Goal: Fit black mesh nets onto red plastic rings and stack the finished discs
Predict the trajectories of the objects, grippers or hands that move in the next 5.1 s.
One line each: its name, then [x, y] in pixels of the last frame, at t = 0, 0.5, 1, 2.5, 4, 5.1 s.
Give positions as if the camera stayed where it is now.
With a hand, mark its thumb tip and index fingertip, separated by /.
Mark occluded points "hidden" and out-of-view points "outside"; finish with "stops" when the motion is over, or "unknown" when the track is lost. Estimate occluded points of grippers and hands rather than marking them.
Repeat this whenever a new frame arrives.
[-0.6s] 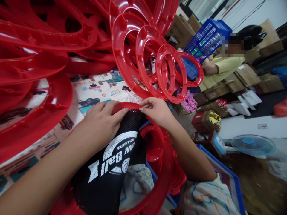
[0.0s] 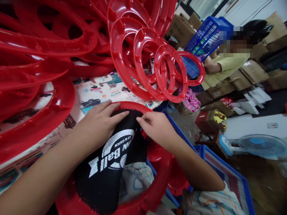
black mesh net with white logo: [111, 158] [110, 161] [109, 161] [104, 160] [103, 160] [106, 158]
red plastic ring: [114, 167] [112, 168] [109, 168] [105, 168] [104, 167] [105, 165]
left hand: [115, 119]/[127, 112] [107, 124]/[115, 116] [117, 111]/[122, 108] [114, 111]/[120, 108] [112, 110]/[116, 107] [122, 112]/[124, 106]
right hand: [139, 117]/[141, 123] [127, 122]/[133, 126] [125, 120]/[130, 112] [128, 105]/[130, 110] [136, 110]/[136, 112] [131, 108]/[132, 101]

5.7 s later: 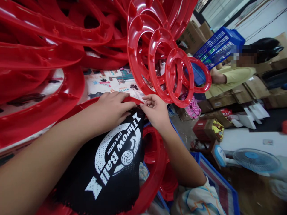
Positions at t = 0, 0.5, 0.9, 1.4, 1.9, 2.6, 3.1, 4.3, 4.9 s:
black mesh net with white logo: [107, 154] [105, 155] [104, 155] [106, 153] [112, 158] [110, 155] stops
left hand: [130, 110]/[134, 105] [129, 110]/[135, 105] [129, 111]/[135, 106] [121, 110]/[120, 102] [123, 111]/[126, 101] [124, 110]/[129, 107] [125, 109]/[131, 106] [124, 110]/[126, 106] [123, 109]/[127, 104]
right hand: [141, 104]/[142, 99] [142, 106]/[145, 101] [145, 110]/[146, 112] [135, 116]/[135, 116] [130, 112]/[132, 107] [137, 102]/[137, 107] [137, 103]/[138, 108] [137, 103]/[140, 107] [139, 102]/[142, 107]

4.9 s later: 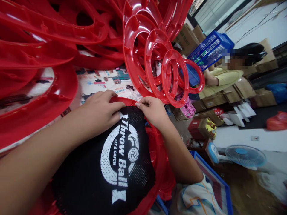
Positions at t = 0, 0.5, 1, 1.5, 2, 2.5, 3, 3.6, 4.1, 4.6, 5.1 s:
black mesh net with white logo: [107, 158] [107, 158] [107, 159] [112, 160] [111, 159] [110, 160] stops
red plastic ring: [101, 162] [101, 162] [102, 164] [106, 165] [104, 164] [102, 165] [101, 166] [102, 164] stops
left hand: [120, 110]/[123, 105] [118, 110]/[125, 103] [113, 107]/[124, 107] [123, 109]/[125, 109] [122, 111]/[132, 107] [120, 112]/[132, 107] [120, 112]/[131, 106] [119, 111]/[130, 106] [120, 112]/[131, 105] stops
right hand: [136, 102]/[139, 108] [135, 104]/[137, 108] [138, 121]/[141, 127] [133, 112]/[136, 111] [138, 105]/[137, 98] [137, 107]/[137, 101] [141, 106]/[143, 98] [142, 105]/[141, 93] [143, 106]/[144, 97] [142, 106]/[144, 98] [142, 105]/[141, 105]

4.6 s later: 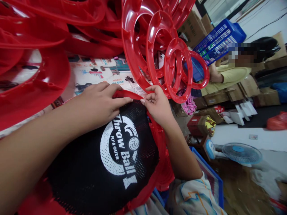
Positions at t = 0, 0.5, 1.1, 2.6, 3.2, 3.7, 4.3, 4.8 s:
black mesh net with white logo: [105, 153] [105, 152] [108, 150] [110, 147] [111, 146] [110, 147] stops
red plastic ring: [99, 158] [99, 157] [102, 159] [102, 153] stops
left hand: [118, 106]/[130, 99] [119, 106]/[129, 98] [108, 101]/[116, 96] [136, 95]/[132, 96] [137, 93]/[131, 95] [133, 83]/[129, 87] [133, 85]/[128, 87] [132, 89]/[128, 89]
right hand: [142, 100]/[145, 91] [143, 98]/[141, 99] [139, 113]/[140, 118] [142, 99]/[142, 104] [143, 100]/[144, 105] [144, 100]/[147, 107] [143, 99]/[146, 105] [152, 112]/[155, 121]

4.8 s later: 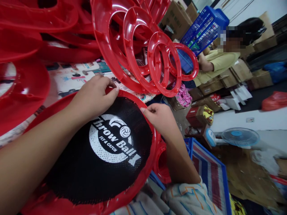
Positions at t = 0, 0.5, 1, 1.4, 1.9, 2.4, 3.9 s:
right hand: [141, 107]/[145, 116] [139, 114]/[140, 119] [143, 106]/[143, 111] [143, 107]/[143, 113] [143, 107]/[144, 112] [144, 118]/[145, 123] [149, 125]/[149, 130]

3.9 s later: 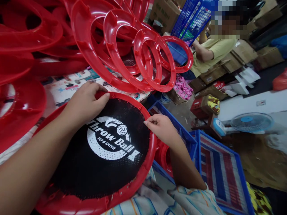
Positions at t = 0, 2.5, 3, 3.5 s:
black mesh net with white logo: [101, 146] hidden hidden outside
red plastic ring: [96, 152] hidden hidden outside
red plastic ring: [155, 60] [155, 60] [170, 66] [270, 5]
right hand: [146, 121]/[146, 127] [156, 94]/[157, 82] [162, 85]/[158, 79] outside/[285, 76]

